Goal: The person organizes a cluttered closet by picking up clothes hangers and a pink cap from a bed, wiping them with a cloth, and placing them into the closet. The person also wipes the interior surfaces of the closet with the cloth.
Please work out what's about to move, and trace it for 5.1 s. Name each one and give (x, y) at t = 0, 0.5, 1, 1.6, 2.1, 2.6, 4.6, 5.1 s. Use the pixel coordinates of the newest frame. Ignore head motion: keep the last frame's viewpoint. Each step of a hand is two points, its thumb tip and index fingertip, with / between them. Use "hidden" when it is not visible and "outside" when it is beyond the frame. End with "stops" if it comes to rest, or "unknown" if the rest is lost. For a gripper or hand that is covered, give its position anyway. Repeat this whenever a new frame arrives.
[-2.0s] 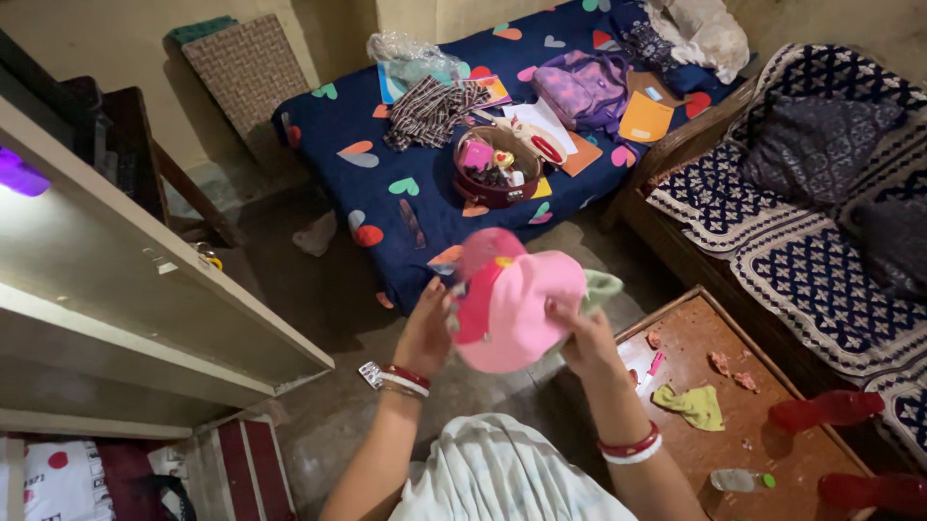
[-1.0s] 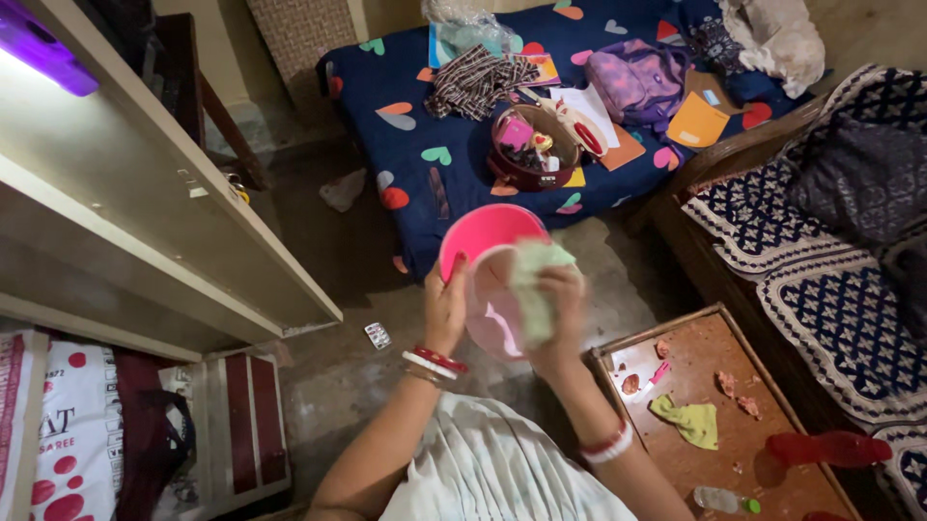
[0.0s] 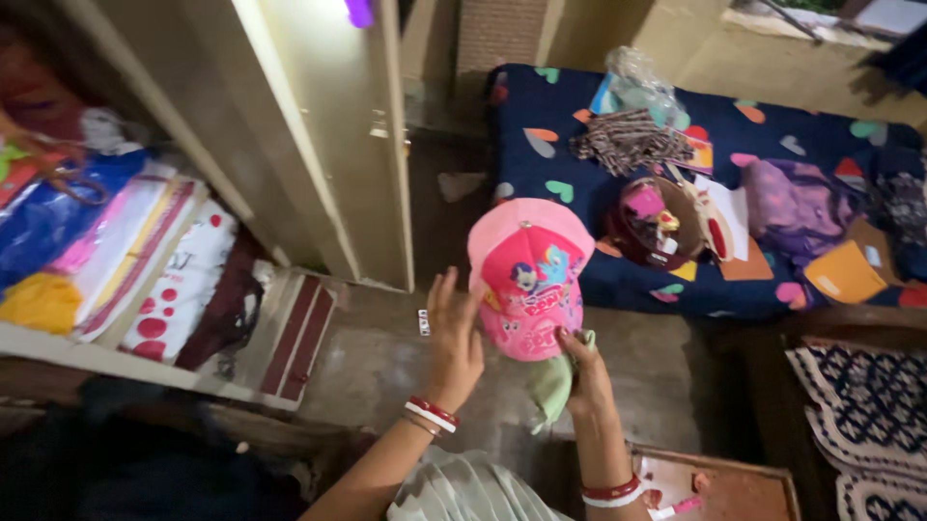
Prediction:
pink cartoon cap: (530, 275) (353, 268) (223, 245) (142, 184) outside outside stops
light green wiping cloth: (552, 385) (451, 352) (321, 325) (243, 258) (38, 93) (41, 116) hidden outside
left hand: (472, 328)/(478, 287) (223, 252)/(297, 221) (108, 297)/(152, 272) (82, 278)/(122, 251) (38, 239)/(75, 216) (16, 253)/(51, 227) (246, 125)/(257, 107) (278, 93)/(283, 79)
right hand: (563, 333)/(559, 326) (443, 303)/(439, 296) (309, 269)/(308, 269) (219, 203)/(217, 209) outside (31, 60)/(19, 60) unknown

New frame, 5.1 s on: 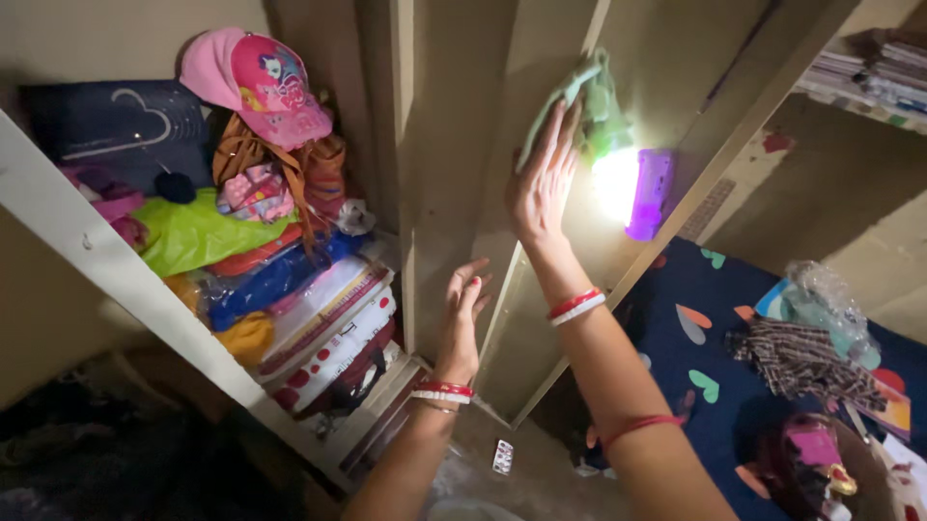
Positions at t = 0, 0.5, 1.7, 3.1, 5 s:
light green wiping cloth: (591, 104) (543, 246) outside hidden hidden
left hand: (473, 281)/(480, 263) (486, 273)/(492, 254) (556, 189)/(507, 134) (554, 188)/(510, 130) (459, 260)/(443, 228)
right hand: (520, 151)/(565, 101) (521, 266)/(539, 233) outside outside unknown

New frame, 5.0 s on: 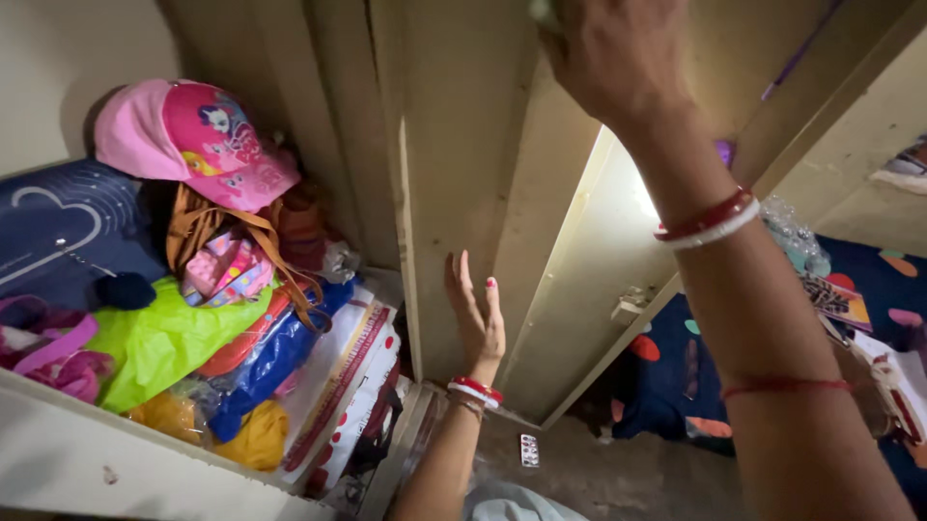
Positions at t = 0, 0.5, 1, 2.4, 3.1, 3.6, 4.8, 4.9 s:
light green wiping cloth: hidden (569, 99) (526, 266) (617, 152) (541, 269) (528, 303) (542, 314) (538, 327)
left hand: (488, 282)/(460, 253) (482, 280)/(459, 253) (477, 291)/(452, 263) (513, 288)/(498, 258) (490, 321)/(473, 293) (494, 370)/(469, 348) (516, 433)/(498, 396) (515, 434)/(497, 398)

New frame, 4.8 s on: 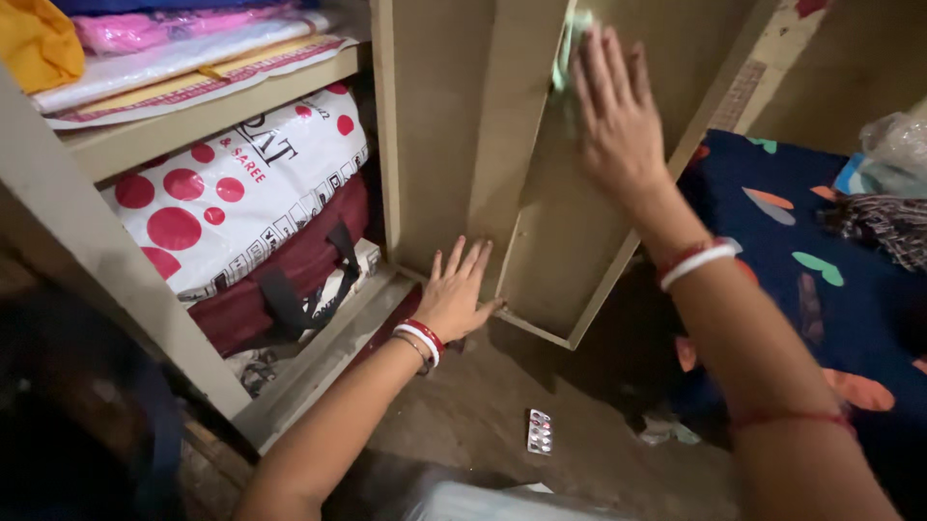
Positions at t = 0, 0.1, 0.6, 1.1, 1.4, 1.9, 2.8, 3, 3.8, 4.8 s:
light green wiping cloth: (574, 51) (562, 93) (479, 225) (437, 138) (413, 88) (402, 233) (425, 266) (431, 274) (544, 379) (538, 301)
left hand: (500, 301)/(484, 242) (499, 305)/(482, 247) (472, 337)/(463, 281) (427, 338)/(413, 284) (409, 333)/(399, 297) (400, 343)/(388, 320) (403, 334)/(395, 308) (401, 337)/(395, 311) (445, 358)/(448, 311) (475, 344)/(491, 307)
right hand: (582, 116)/(584, 48) (567, 158)/(567, 97) (517, 247)/(487, 227) (443, 67)/(427, 35) (429, 154)/(394, 107) (413, 267)/(398, 242) (435, 294)/(425, 271) (450, 276)/(434, 250) (549, 352)/(544, 344) (541, 324)/(539, 315)

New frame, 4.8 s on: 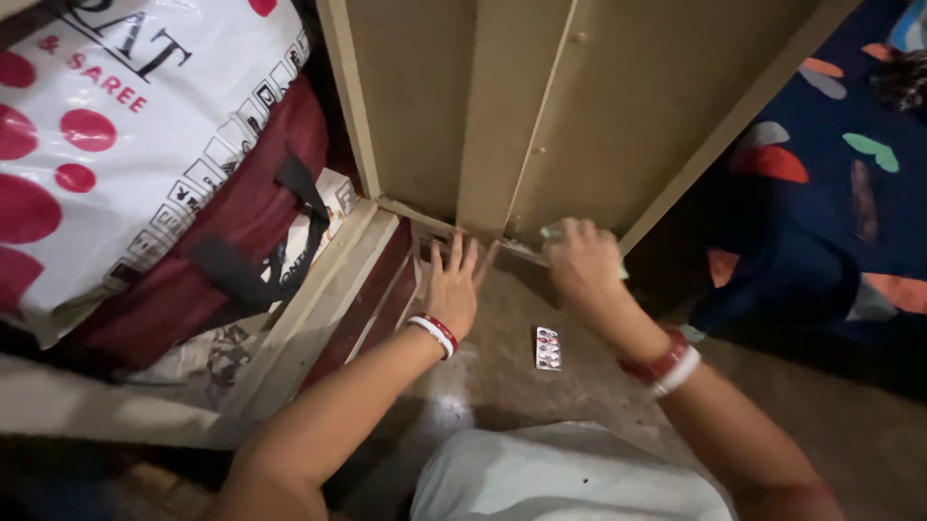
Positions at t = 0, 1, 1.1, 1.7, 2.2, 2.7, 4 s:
light green wiping cloth: (556, 233) (579, 251) (577, 244) (599, 306) (575, 309) (589, 329) (571, 339)
left hand: (474, 289)/(493, 241) (476, 301)/(499, 244) (475, 302)/(496, 243) (475, 283)/(489, 238) (482, 267)/(486, 229) (483, 264)/(491, 231) (547, 338)/(537, 308)
right hand: (560, 264)/(558, 251) (543, 266)/(543, 258) (552, 265)/(551, 253) (635, 331)/(609, 314) (614, 334)/(585, 311) (605, 357)/(599, 317) (588, 350)/(581, 321)

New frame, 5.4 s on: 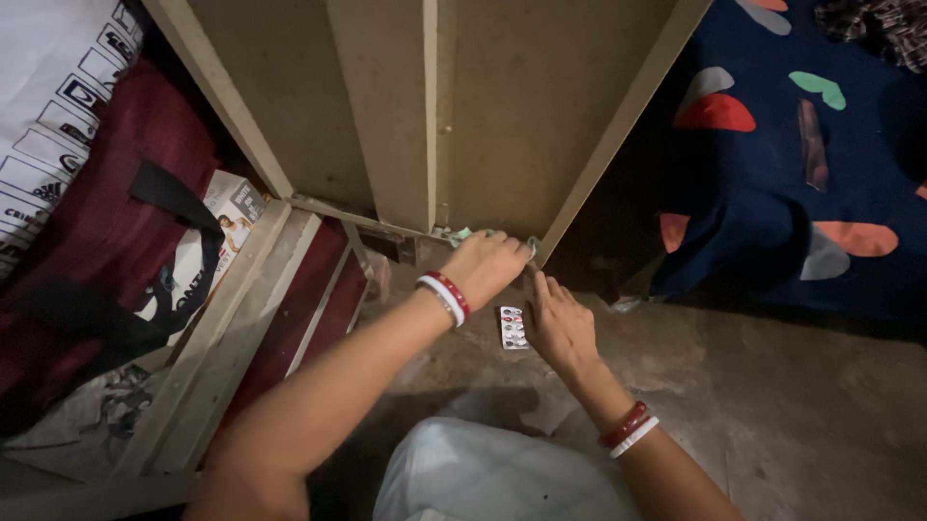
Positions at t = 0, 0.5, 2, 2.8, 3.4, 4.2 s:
light green wiping cloth: (466, 236) (465, 206) hidden (300, 168) (305, 174) (311, 182)
left hand: (506, 263)/(513, 254) (451, 225)/(451, 209) (421, 291)/(435, 235) (342, 270)/(331, 244) (340, 264)/(314, 235) (342, 265)/(314, 238)
right hand: (528, 307)/(539, 272) (528, 292)/(528, 273) (522, 266)/(530, 268) (338, 188)/(320, 168) (333, 184)/(326, 162) (336, 218)/(325, 191)

